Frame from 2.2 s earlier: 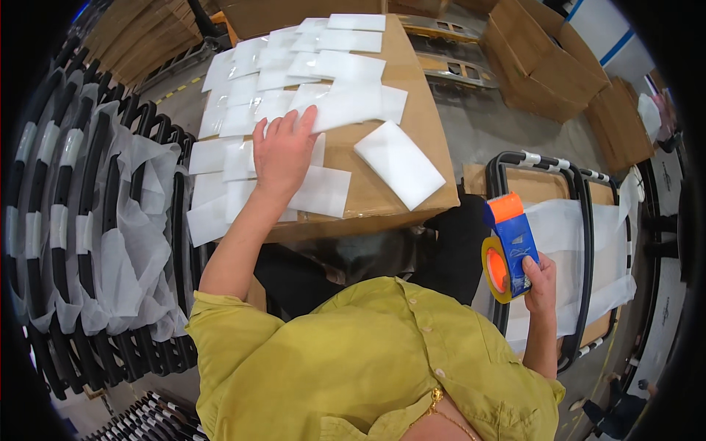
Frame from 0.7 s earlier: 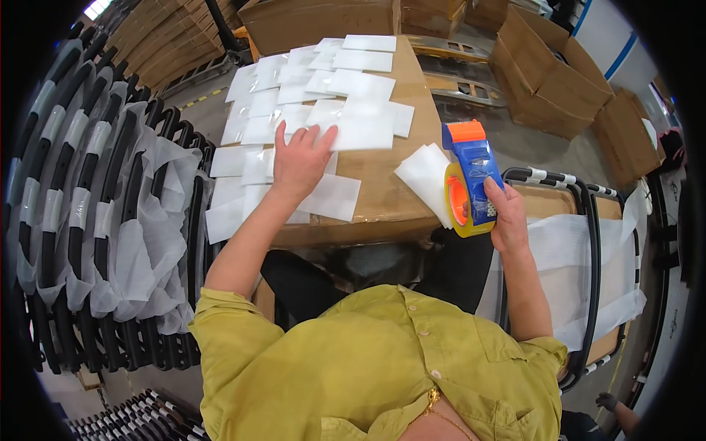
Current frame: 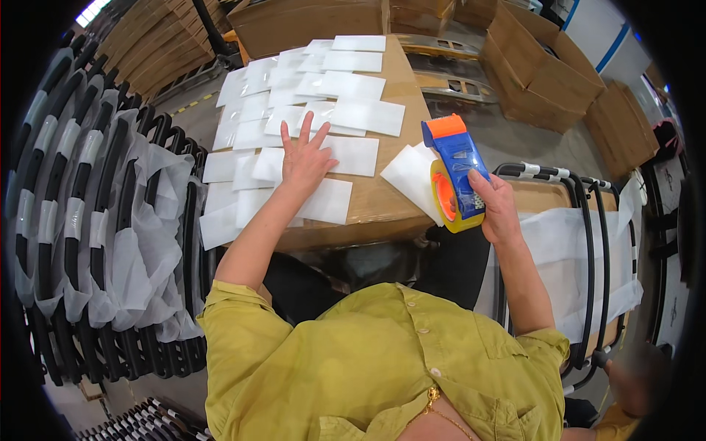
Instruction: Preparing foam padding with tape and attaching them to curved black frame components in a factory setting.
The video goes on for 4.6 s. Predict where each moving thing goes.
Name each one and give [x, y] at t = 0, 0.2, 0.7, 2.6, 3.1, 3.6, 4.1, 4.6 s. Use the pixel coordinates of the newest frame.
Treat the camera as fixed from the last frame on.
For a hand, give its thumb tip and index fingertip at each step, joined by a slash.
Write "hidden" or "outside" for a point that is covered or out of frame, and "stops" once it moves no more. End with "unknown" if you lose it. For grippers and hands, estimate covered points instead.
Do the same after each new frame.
blue and orange tape dispenser: [455, 173] [456, 174] [509, 233] [469, 252] [476, 276] [525, 242] [513, 241] [514, 233]
white foam sheet: [411, 180] [411, 180] [425, 184] [416, 194] [408, 162] [458, 46] [376, 41] [380, 39]
left hand: [330, 160]/[329, 153] [381, 183]/[382, 171] [418, 187]/[417, 174] [398, 203]/[409, 220] [425, 194]/[430, 192] [417, 49]/[432, 36] [365, 49]/[366, 40] [380, 45]/[378, 35]
right hand: [473, 172]/[460, 173] [476, 171]/[462, 173] [531, 270]/[517, 249] [488, 264]/[480, 264] [495, 301]/[488, 291] [540, 250]/[528, 248] [525, 247]/[515, 251] [524, 247]/[514, 247]

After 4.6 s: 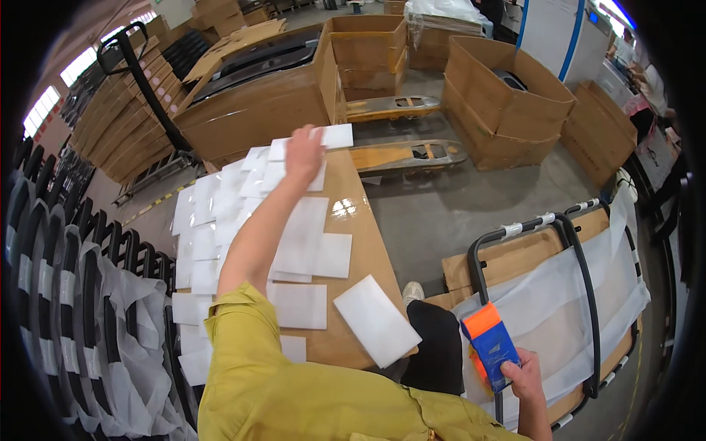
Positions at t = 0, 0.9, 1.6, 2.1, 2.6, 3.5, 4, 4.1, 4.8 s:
blue and orange tape dispenser: [491, 347] [449, 411] [435, 376] [426, 412] [453, 398] [477, 348] [477, 360] [478, 361] [443, 408]
white foam sheet: [377, 320] [377, 320] [377, 320] [376, 346] [407, 406] [332, 165] [324, 172] stops
left hand: [325, 145]/[321, 132] [414, 383]/[419, 381] [356, 295]/[336, 274] [387, 355]/[397, 347] [418, 393]/[422, 380] [329, 174]/[320, 162] [322, 175]/[319, 165] [341, 176]/[341, 161] [394, 364]/[411, 382]
right hand: [501, 364]/[492, 359] outside/[467, 423] [447, 387]/[443, 381] [441, 430]/[439, 419] [466, 414]/[461, 403] [490, 354]/[482, 353] [492, 377]/[484, 368] [492, 383]/[485, 371] [460, 440]/[464, 418]

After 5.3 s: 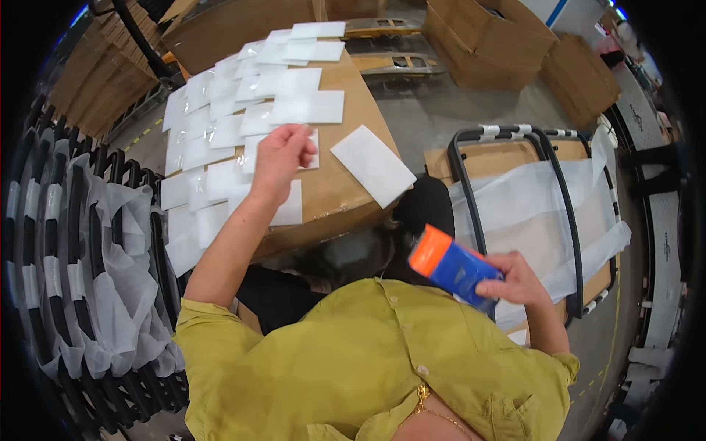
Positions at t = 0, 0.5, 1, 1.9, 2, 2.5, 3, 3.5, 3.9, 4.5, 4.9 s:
blue and orange tape dispenser: [453, 268] [459, 250] [449, 251] [464, 260] [468, 269] [466, 287] [454, 298] [460, 270] [455, 257] [456, 251] [444, 218]
left hand: [304, 125]/[314, 133] [411, 195]/[422, 212] [404, 204]/[405, 208] [384, 206]/[409, 224] [391, 206]/[421, 236] [422, 258]/[436, 235] [428, 261]/[436, 244] [412, 225]/[412, 218] [409, 207]/[403, 203] [400, 177]/[394, 176] [365, 133]/[361, 133]
right hand: [480, 291]/[475, 273] [487, 288]/[483, 265] [476, 293]/[472, 270] [494, 294]/[486, 271] [497, 303]/[489, 276] [491, 330]/[498, 294] [484, 306]/[484, 296] [476, 321]/[491, 282] [473, 304]/[478, 275] [479, 285]/[478, 266] [468, 239]/[463, 235]

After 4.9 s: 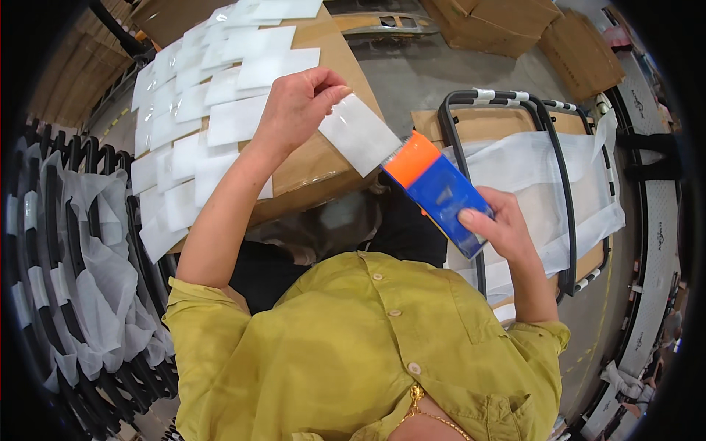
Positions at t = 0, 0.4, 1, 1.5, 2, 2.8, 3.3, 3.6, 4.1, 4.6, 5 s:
blue and orange tape dispenser: [437, 192] [419, 179] [423, 205] [430, 235] [437, 235] [470, 189] [445, 184] [454, 186] [455, 199] [457, 196] [411, 142]
white foam sheet: [359, 133] [359, 133] [356, 150] [331, 126] [322, 118] [319, 22] [298, 39] [302, 33] stops
left hand: [346, 92]/[341, 93] [341, 108]/[337, 100] [345, 181]/[363, 196] [338, 133]/[344, 127] [336, 132]/[348, 128] [297, 38]/[293, 13] [285, 40]/[273, 38] [285, 32]/[279, 26] [309, 129]/[304, 148] [345, 186]/[354, 189] [320, 211]/[330, 198]
right hand: [464, 218]/[458, 211] [433, 181]/[427, 190] [441, 213]/[434, 214] [449, 270]/[447, 247] [458, 273]/[460, 256] [486, 193]/[475, 195] [460, 197]/[453, 200] [467, 200]/[458, 199] [464, 224]/[463, 217] [469, 224]/[464, 212] [418, 189]/[437, 175]

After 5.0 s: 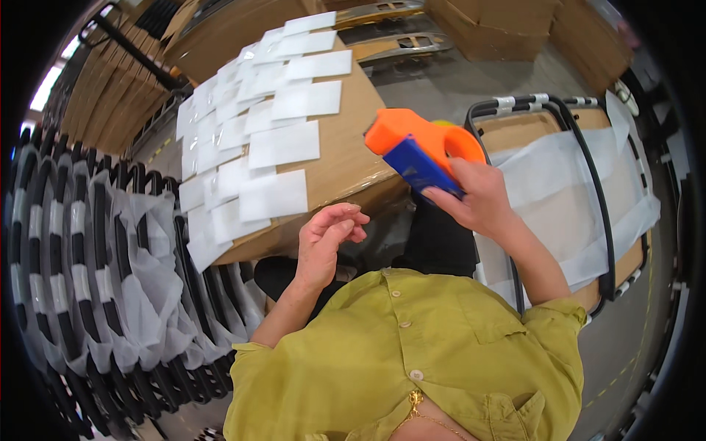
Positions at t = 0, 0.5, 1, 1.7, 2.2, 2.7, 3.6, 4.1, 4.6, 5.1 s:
blue and orange tape dispenser: [421, 151] [352, 136] [357, 134] [357, 134] [357, 134] [357, 134] [357, 134] [352, 137] [361, 123] [461, 166]
bunch of white foam sheets: hidden hidden hidden hidden hidden hidden hidden hidden [293, 402] [321, 147]
left hand: [346, 220]/[354, 208] [332, 234]/[336, 208] [343, 236]/[348, 217] [296, 256]/[296, 234] [308, 377]/[306, 376] [354, 360]/[357, 366] [342, 354]/[346, 374] [336, 353]/[340, 353] [295, 402]/[291, 398] [331, 137]/[330, 125]
right hand: [431, 193]/[448, 178] [370, 164]/[368, 132] [355, 219]/[350, 211] [345, 206]/[344, 203] [345, 185]/[341, 182] [353, 167]/[346, 153] [403, 161]/[402, 142] [379, 142]/[383, 114] [380, 145]/[396, 121] [467, 195]/[469, 169]

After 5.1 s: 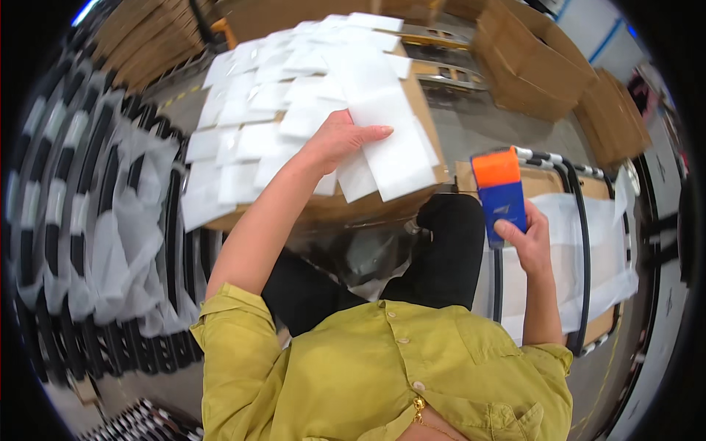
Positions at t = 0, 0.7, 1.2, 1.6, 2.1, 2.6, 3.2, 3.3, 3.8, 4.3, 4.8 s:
blue and orange tape dispenser: [500, 196] [494, 236] [463, 263] [443, 271] [424, 284] [409, 258] [411, 271] [416, 282] [434, 225] [520, 201] [452, 71]
bunch of white foam sheets: [375, 138] [402, 133] stops
white foam sheet: hidden [420, 172] [420, 172] [413, 183] [406, 194] [402, 187] [382, 169] [364, 150] [475, 311] [481, 131] [271, 34]
left hand: [388, 131]/[384, 121] [393, 143]/[367, 141] [466, 226]/[461, 235] [442, 222]/[438, 223] [416, 166]/[412, 162] [391, 142]/[377, 115] [393, 181]/[391, 173] [377, 161]/[375, 159] [442, 277]/[453, 264] [446, 171]/[444, 153] [285, 65]/[286, 55]
right hand: [498, 224]/[500, 202] [492, 271]/[497, 249] [461, 304]/[474, 275] [444, 308]/[448, 284] [427, 314]/[424, 299] [415, 270]/[405, 271] [418, 301]/[420, 285] [424, 313]/[424, 296] [445, 276]/[437, 263] [541, 213]/[523, 209] [447, 98]/[447, 83]

